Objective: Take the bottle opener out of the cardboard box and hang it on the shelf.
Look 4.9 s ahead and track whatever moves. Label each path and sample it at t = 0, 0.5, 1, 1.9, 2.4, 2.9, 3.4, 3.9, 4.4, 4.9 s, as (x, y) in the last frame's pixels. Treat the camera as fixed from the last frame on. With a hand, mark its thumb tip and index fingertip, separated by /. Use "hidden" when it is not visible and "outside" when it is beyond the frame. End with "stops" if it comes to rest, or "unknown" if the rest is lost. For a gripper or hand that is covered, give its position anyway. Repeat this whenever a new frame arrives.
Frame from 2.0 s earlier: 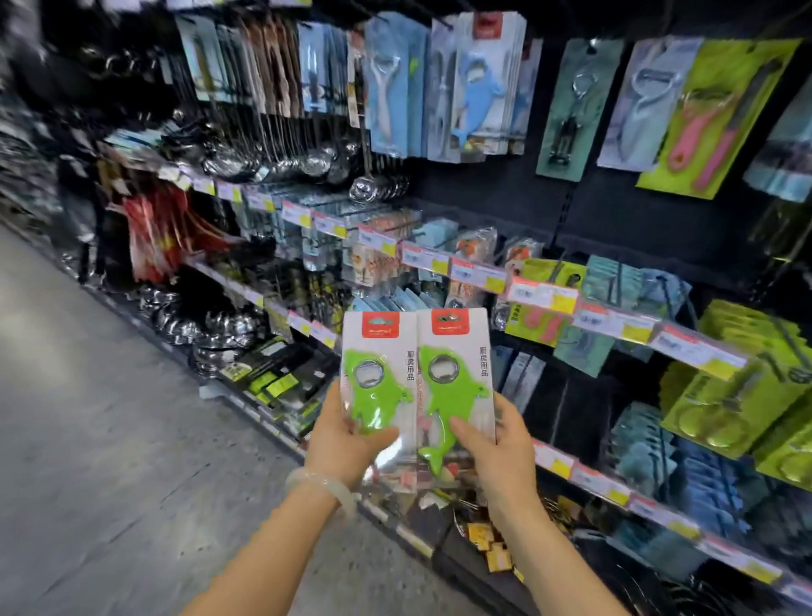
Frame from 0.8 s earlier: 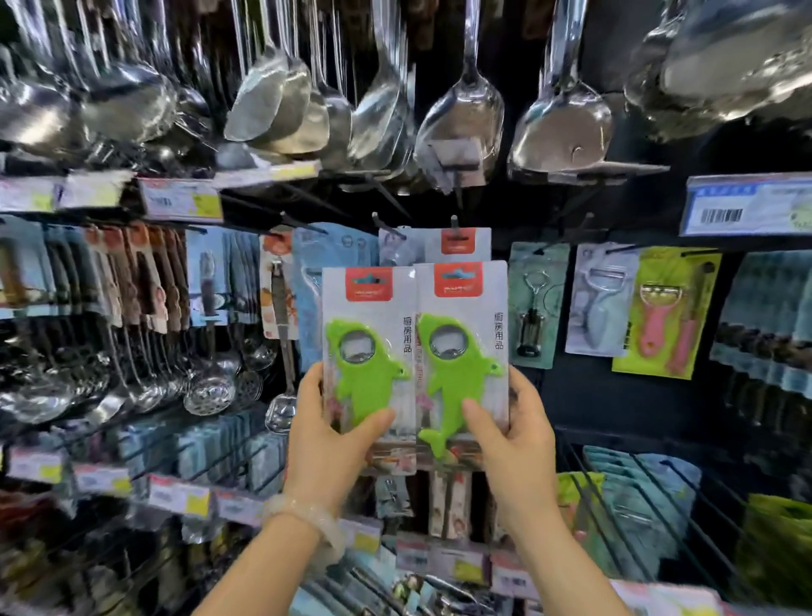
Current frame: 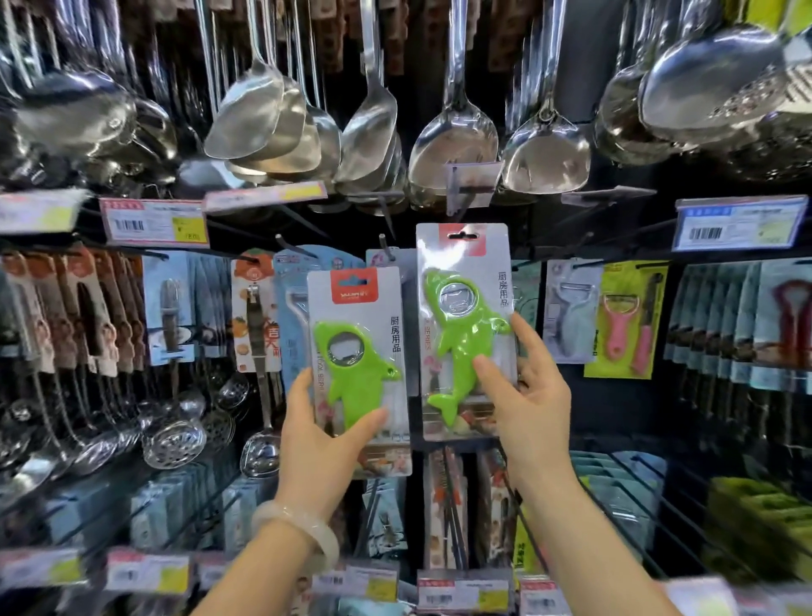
green dolphin bottle opener pack: (359, 371) (359, 374) (353, 372) (411, 381) (464, 326) (470, 337) (470, 338) (457, 328) (452, 319) (452, 319)
green dolphin bottle opener pack: (467, 330) (472, 326) (468, 336) (455, 287) hidden hidden hidden hidden hidden hidden
left hand: (390, 406)/(314, 351) (385, 412)/(315, 354) (377, 409)/(313, 353) (402, 432)/(378, 374) (457, 369)/(415, 300) (466, 374)/(417, 301) (466, 376)/(422, 302) (446, 391)/(412, 317) (496, 528)/(481, 460) outside
right hand: (478, 359)/(509, 310) (487, 347)/(518, 301) (484, 356)/(513, 307) (412, 420)/(449, 354) (469, 356)/(509, 288) (472, 355)/(513, 289) (482, 352)/(515, 290) (459, 349)/(497, 297) (535, 505)/(543, 452) outside

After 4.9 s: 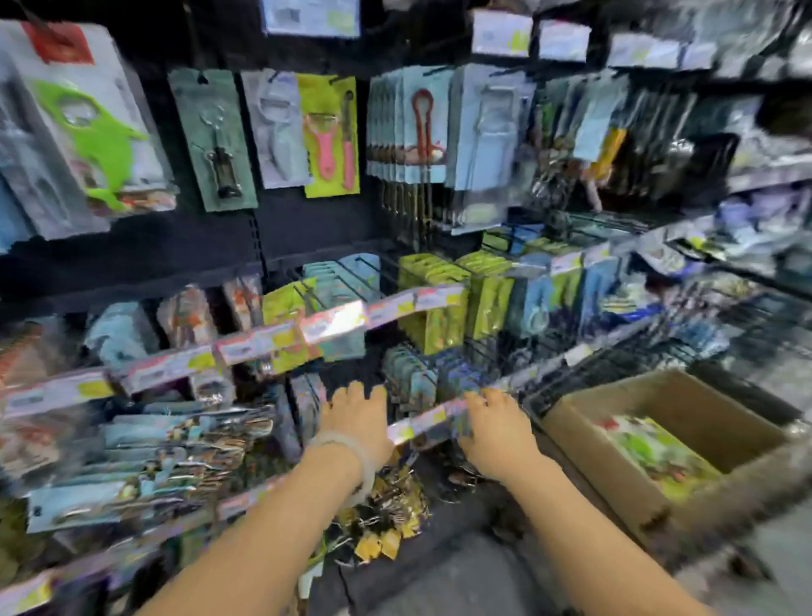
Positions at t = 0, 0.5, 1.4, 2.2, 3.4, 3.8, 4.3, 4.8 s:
blue dolphin bottle opener pack: hidden hidden (607, 458) (607, 458) (658, 403) (602, 400) (536, 416) (422, 513)
green dolphin bottle opener pack: hidden hidden hidden hidden hidden (656, 381) (595, 383) (510, 454)
left hand: (392, 433)/(377, 385) (583, 513)/(563, 455) (612, 414)/(597, 386) (626, 437)/(600, 422) (677, 412)/(661, 404) (625, 408)/(610, 397) (580, 428)/(547, 417) (491, 547)/(435, 537)
right hand: (457, 430)/(466, 389) (661, 532)/(674, 503) (663, 435)/(669, 420) (626, 464)/(621, 466) (680, 385)/(681, 384) (659, 384)/(649, 374) (599, 393)/(591, 371) (515, 467)/(508, 434)

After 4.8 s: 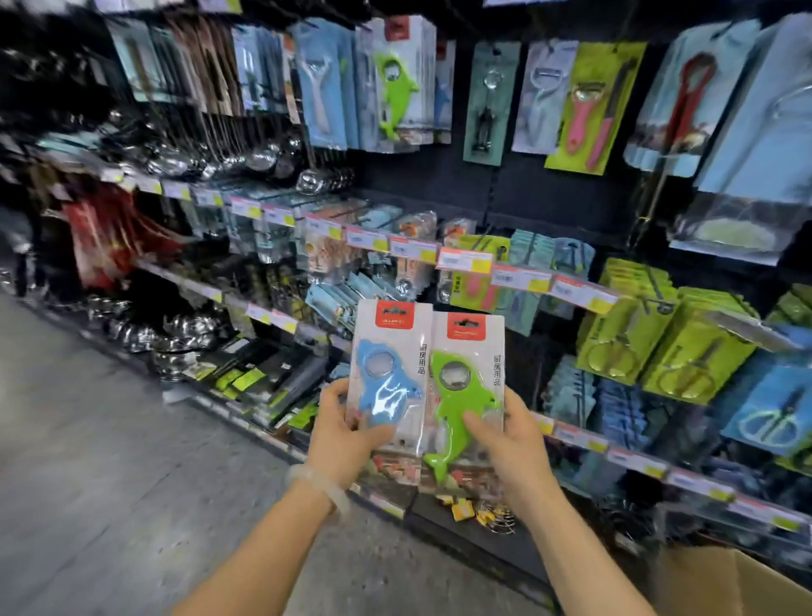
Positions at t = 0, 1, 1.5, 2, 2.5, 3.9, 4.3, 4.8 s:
blue dolphin bottle opener pack: (387, 387) (293, 185) (322, 111) (328, 87) (336, 99) (378, 88) (393, 91) (410, 96)
green dolphin bottle opener pack: (463, 401) (343, 181) (356, 104) (358, 71) (362, 77) hidden hidden hidden
left hand: (392, 431)/(366, 387) (292, 205)/(262, 173) (311, 129)/(290, 98) (313, 106)/(293, 73) (320, 115)/(298, 82) (344, 102)/(325, 68) (351, 97)/(343, 58) (374, 120)/(364, 74)
right hand: (462, 417)/(470, 384) (340, 190)/(366, 150) (353, 114)/(382, 74) (357, 74)/(379, 30) (361, 78)/(381, 37) (355, 95)/(366, 39) (368, 91)/(393, 44) (381, 95)/(403, 46)

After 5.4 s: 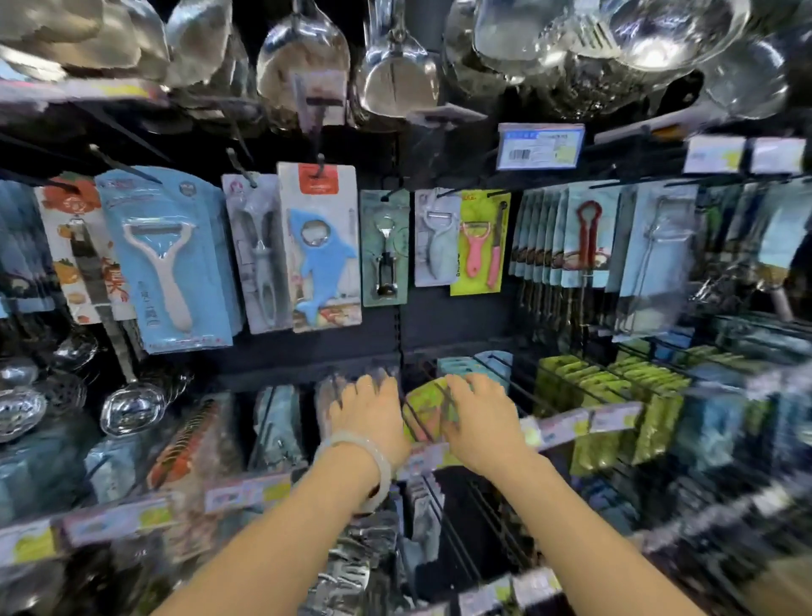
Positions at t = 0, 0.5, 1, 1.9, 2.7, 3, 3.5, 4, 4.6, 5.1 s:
left hand: (404, 424)/(389, 377) (649, 602)/(615, 524) outside outside outside outside outside outside outside outside
right hand: (442, 416)/(446, 373) (748, 613)/(739, 550) outside outside outside outside outside outside outside outside

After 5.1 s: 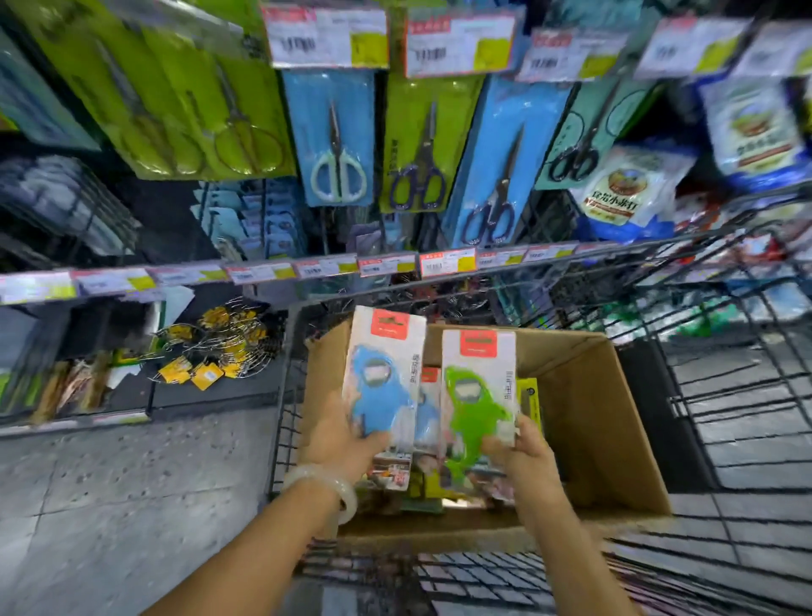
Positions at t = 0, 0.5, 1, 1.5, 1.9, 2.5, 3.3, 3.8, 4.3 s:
blue dolphin bottle opener pack: (382, 395) (48, 430) outside outside hidden hidden hidden hidden hidden
green dolphin bottle opener pack: (477, 413) (59, 472) outside hidden hidden hidden hidden hidden hidden
left hand: (389, 438)/(367, 396) outside unknown
right hand: (474, 443)/(483, 417) (94, 504)/(101, 448) outside unknown

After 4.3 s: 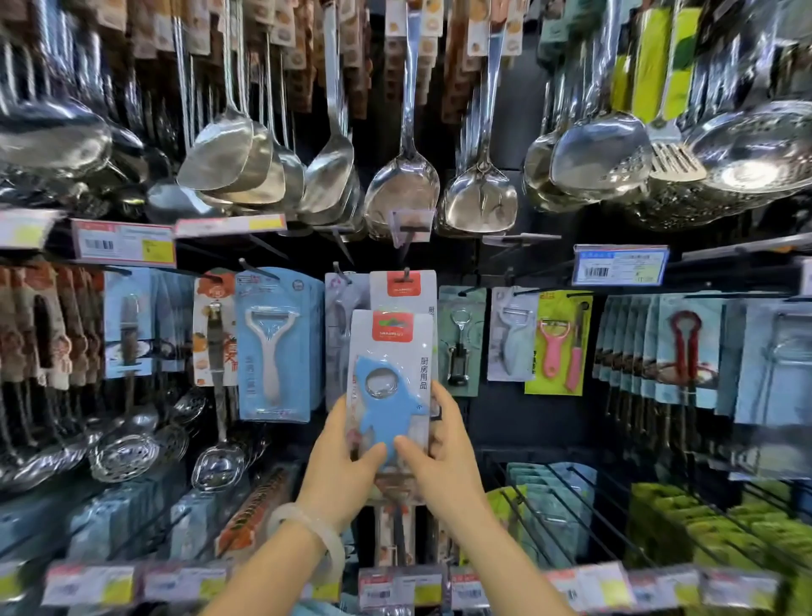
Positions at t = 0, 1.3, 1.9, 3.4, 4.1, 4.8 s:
blue dolphin bottle opener pack: (391, 401) (408, 356) (408, 357) hidden hidden hidden
left hand: (381, 451)/(381, 396) (399, 380)/(386, 315) (397, 381)/(393, 331) outside outside outside
right hand: (395, 438)/(420, 375) (420, 375)/(435, 314) (419, 368)/(435, 317) outside unknown

